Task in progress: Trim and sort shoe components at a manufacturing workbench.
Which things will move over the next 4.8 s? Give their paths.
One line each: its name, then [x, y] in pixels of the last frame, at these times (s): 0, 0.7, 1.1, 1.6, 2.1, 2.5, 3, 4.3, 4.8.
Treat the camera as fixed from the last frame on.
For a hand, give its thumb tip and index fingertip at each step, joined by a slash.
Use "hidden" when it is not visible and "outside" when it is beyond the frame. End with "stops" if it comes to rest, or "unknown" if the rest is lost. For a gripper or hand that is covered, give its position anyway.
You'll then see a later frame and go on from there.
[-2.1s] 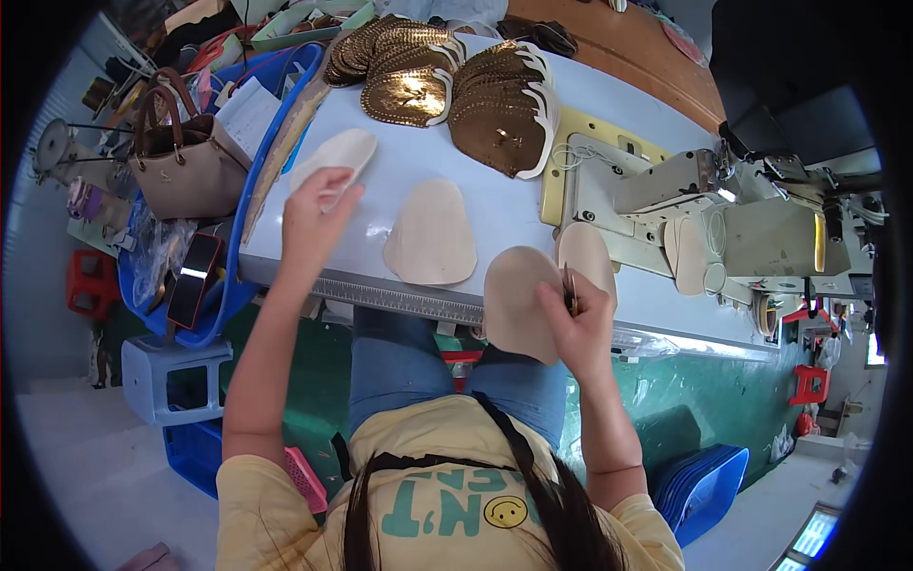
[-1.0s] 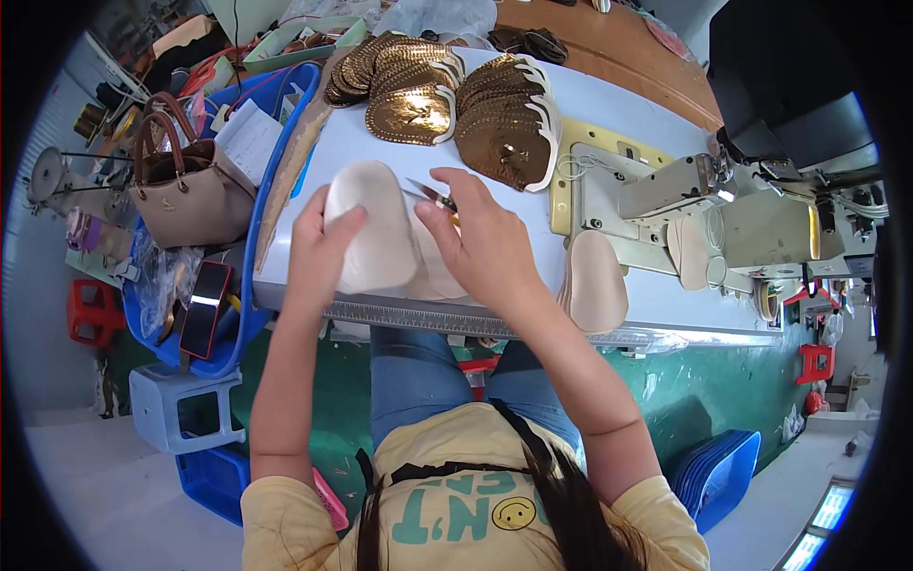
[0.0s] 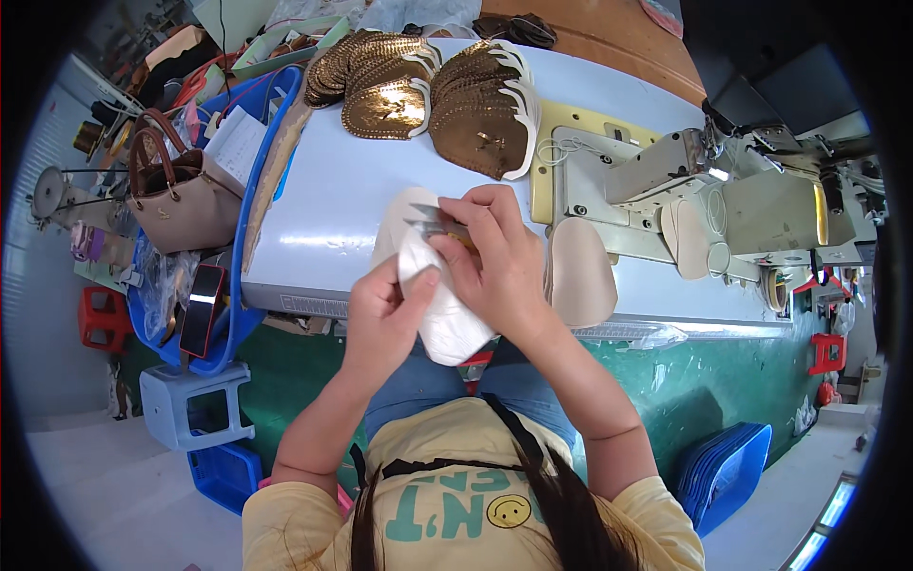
yellow and green thread snips: [442, 228] [495, 267] [514, 296] [485, 367] [594, 381] [601, 403] [486, 376] [540, 328] [676, 268]
small bunch of cream lining pieces: [447, 303] [474, 324] [472, 328] [482, 344] [440, 306] [446, 283] [467, 307] [492, 344] [431, 346]
left hand: [432, 274]/[441, 265] [457, 305]/[460, 275] [455, 315]/[461, 282] [462, 311]/[480, 303] [369, 283]/[387, 256] [381, 268]/[386, 249] [462, 327]/[459, 300] [514, 315]/[509, 312] [397, 313]/[400, 318]
right hand: [439, 238]/[446, 206] [453, 284]/[475, 268] [460, 307]/[491, 298] [464, 320]/[492, 322] [553, 353]/[575, 363] [570, 383]/[571, 367] [467, 355]/[484, 304] [515, 319]/[514, 295] [651, 265]/[642, 253]

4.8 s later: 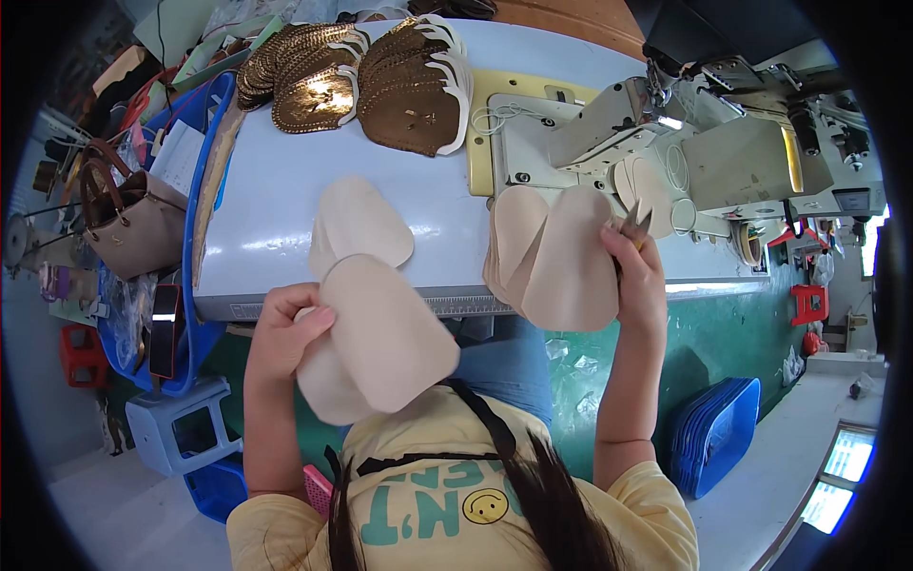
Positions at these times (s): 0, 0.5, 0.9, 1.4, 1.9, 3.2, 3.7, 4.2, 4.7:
yellow and green thread snips: [633, 228] [534, 280] [465, 357] [451, 304] [457, 302] [450, 376] [450, 375] [445, 382] [440, 389]
small bunch of cream lining pieces: [374, 340] [403, 352] [405, 343] [415, 349] [421, 363] [413, 383] [416, 376] [374, 338] [405, 368]
beige lining piece: [573, 261] [522, 242] stops
left hand: [334, 309]/[339, 314] [370, 329]/[376, 334] [406, 318]/[403, 314] [410, 328]/[420, 305] [426, 347]/[434, 326] [424, 350]/[440, 336] [414, 337]/[438, 339] [342, 310]/[367, 304] [403, 364]/[405, 351]
right hand: [605, 228]/[594, 217] [489, 291]/[489, 251] [457, 307]/[457, 293] [434, 320]/[443, 273] [445, 314]/[452, 275] [426, 348]/[440, 341] [422, 345]/[441, 341] [695, 306]/[694, 310] [426, 386]/[416, 322]

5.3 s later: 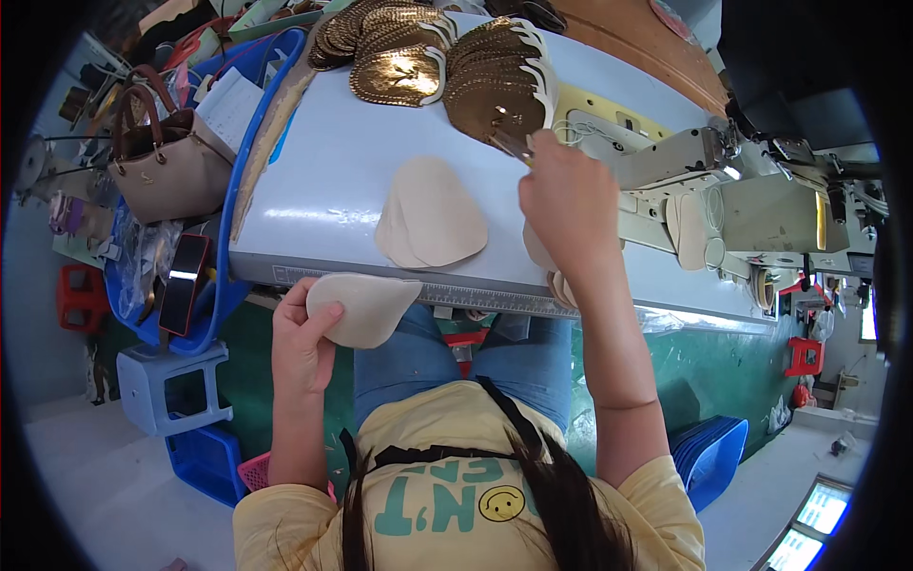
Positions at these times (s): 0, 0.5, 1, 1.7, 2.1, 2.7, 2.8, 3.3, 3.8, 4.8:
yellow and green thread snips: [515, 147] [393, 256] [438, 277] [477, 352] [522, 344] [503, 351] [495, 348] [522, 335] [635, 229] [601, 287]
small bunch of cream lining pieces: [361, 308] [379, 308] [423, 321] [465, 339] [431, 312] [465, 282] [451, 283] [473, 315] [391, 286] [490, 301]
beige lining piece: hidden hidden hidden hidden hidden hidden hidden hidden [592, 256] [603, 240]
left hand: [337, 305]/[332, 285] [357, 288]/[353, 275] [416, 291]/[419, 277] [443, 304]/[457, 281] [399, 290]/[408, 258] [432, 296]/[421, 263] [448, 307]/[438, 273] [461, 318]/[463, 308] [307, 265]/[345, 245] [485, 287]/[482, 274]
right hand: [536, 169]/[540, 156] [391, 276]/[403, 226] [428, 287]/[442, 251] [459, 325]/[474, 311] [472, 332]/[500, 326] [468, 338]/[479, 287] [458, 329]/[475, 282] [478, 322]/[478, 302] [614, 236]/[610, 221] [544, 283]/[556, 264]

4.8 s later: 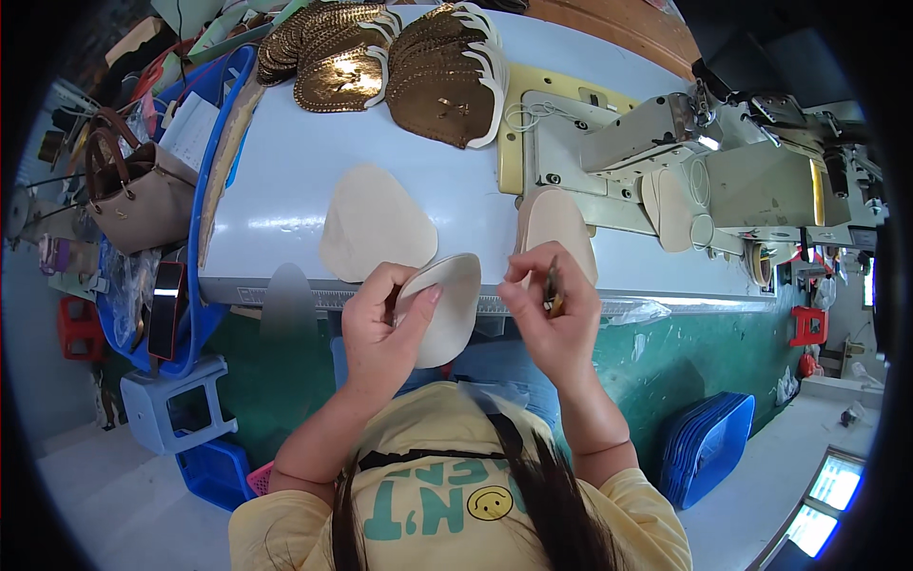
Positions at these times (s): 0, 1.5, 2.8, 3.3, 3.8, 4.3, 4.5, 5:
yellow and green thread snips: [552, 290] [464, 402] [697, 240] stops
small bunch of cream lining pieces: [439, 308] [447, 336] [424, 303] [415, 208] [387, 228] hidden hidden hidden
stack of cream lining pieces: [377, 226] [377, 226] [377, 226] [377, 226] [377, 226] [377, 240] [404, 230] [401, 220]
left hand: [432, 294]/[429, 281] [424, 279]/[437, 284] [371, 236]/[397, 257] [269, 243]/[285, 236] [295, 220]/[303, 199] [375, 220]/[352, 192] [358, 202]/[353, 177] [289, 85]/[273, 66]
right hand: [494, 285]/[508, 263] [464, 359]/[457, 341] [437, 351]/[435, 286] [442, 202]/[430, 174] [421, 240]/[436, 209] [392, 283]/[398, 221] [417, 263]/[424, 207] outside

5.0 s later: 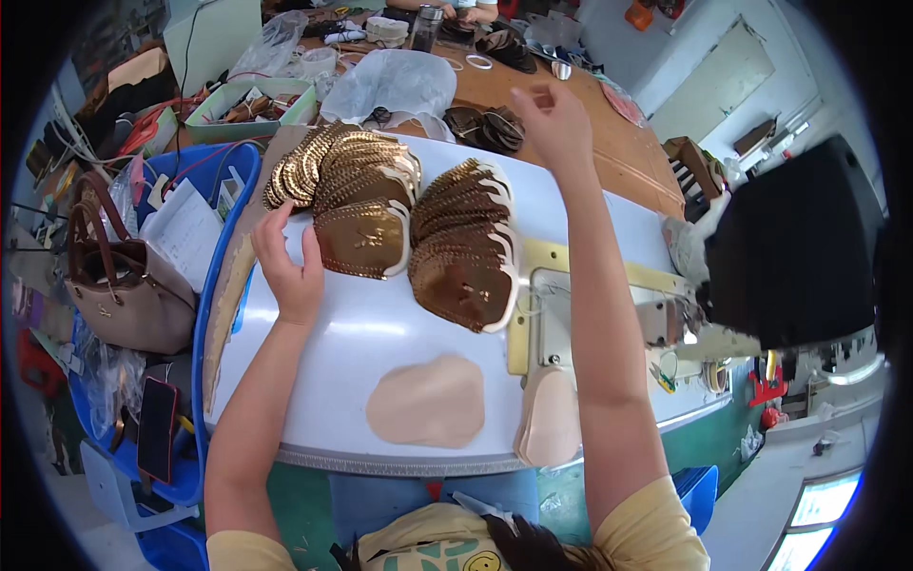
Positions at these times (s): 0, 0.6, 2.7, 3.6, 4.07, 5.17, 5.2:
bundle of shiny gold shoe uppers: [295, 174] [295, 174] [269, 195] [250, 270] stops
bundle of black-backed bronze shoe uppers: [485, 128] [481, 128] [530, 70] [408, 415] [338, 452] [288, 425] [287, 424]
white rubber band: hidden hidden [536, 76] [452, 497] [456, 545] [633, 390] [632, 386]
left hand: [307, 230]/[292, 203] [329, 248]/[323, 225] [233, 181]/[239, 172] [391, 433]/[384, 379] [316, 470]/[309, 429] unknown
right hand: [507, 96]/[532, 91] [481, 143]/[510, 113] [539, 76]/[538, 77] [467, 464]/[477, 455] [468, 554]/[475, 545] [560, 400]/[572, 382] [570, 397]/[583, 379]

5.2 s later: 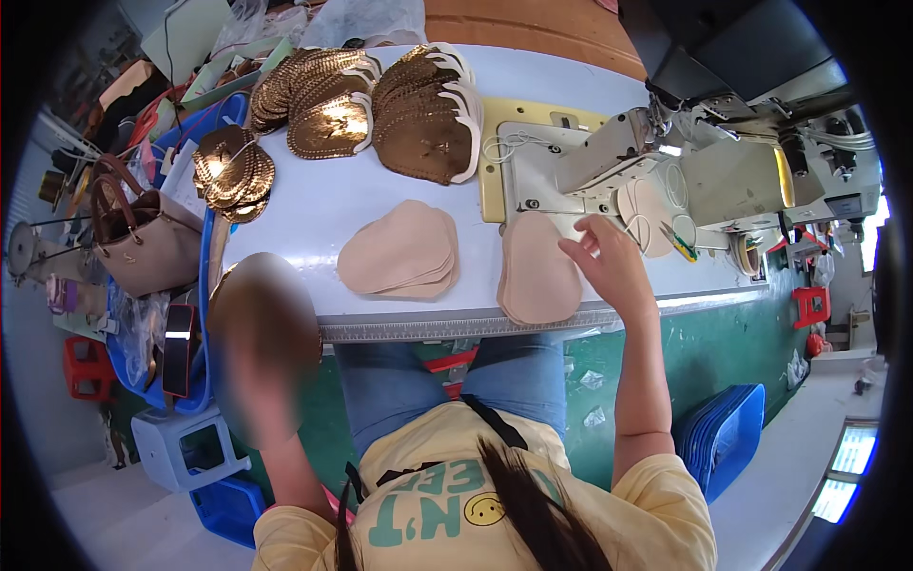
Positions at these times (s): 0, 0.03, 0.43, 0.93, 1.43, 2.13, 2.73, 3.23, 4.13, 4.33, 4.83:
stack of cream lining pieces: [399, 251] [399, 251] [399, 251] [399, 251] [399, 251] [531, 263] [558, 247] [555, 248] stops
stack of beige lining pieces: [538, 270] [538, 270] [536, 269] [584, 270] [640, 250] stops
bundle of black-backed bronze shoe uppers: [287, 311] [286, 311] [275, 307] [280, 309] [282, 309] [236, 243] [349, 220] [337, 206] [327, 211] stops
single black-backed shoe upper: hidden hidden hidden hidden hidden hidden hidden hidden hidden [370, 246] [405, 293]
single cream lining piece: hidden hidden hidden hidden hidden hidden hidden hidden [552, 257] [543, 332] [462, 294]
right hand: [553, 256]/[566, 237] [567, 255]/[583, 239] [529, 278]/[557, 240] [595, 271]/[599, 226] [439, 242]/[442, 203] [552, 261]/[544, 236] [588, 241]/[587, 204] [579, 230]/[570, 201] [573, 287]/[571, 276] [574, 335]/[570, 324] [493, 276]/[489, 258]

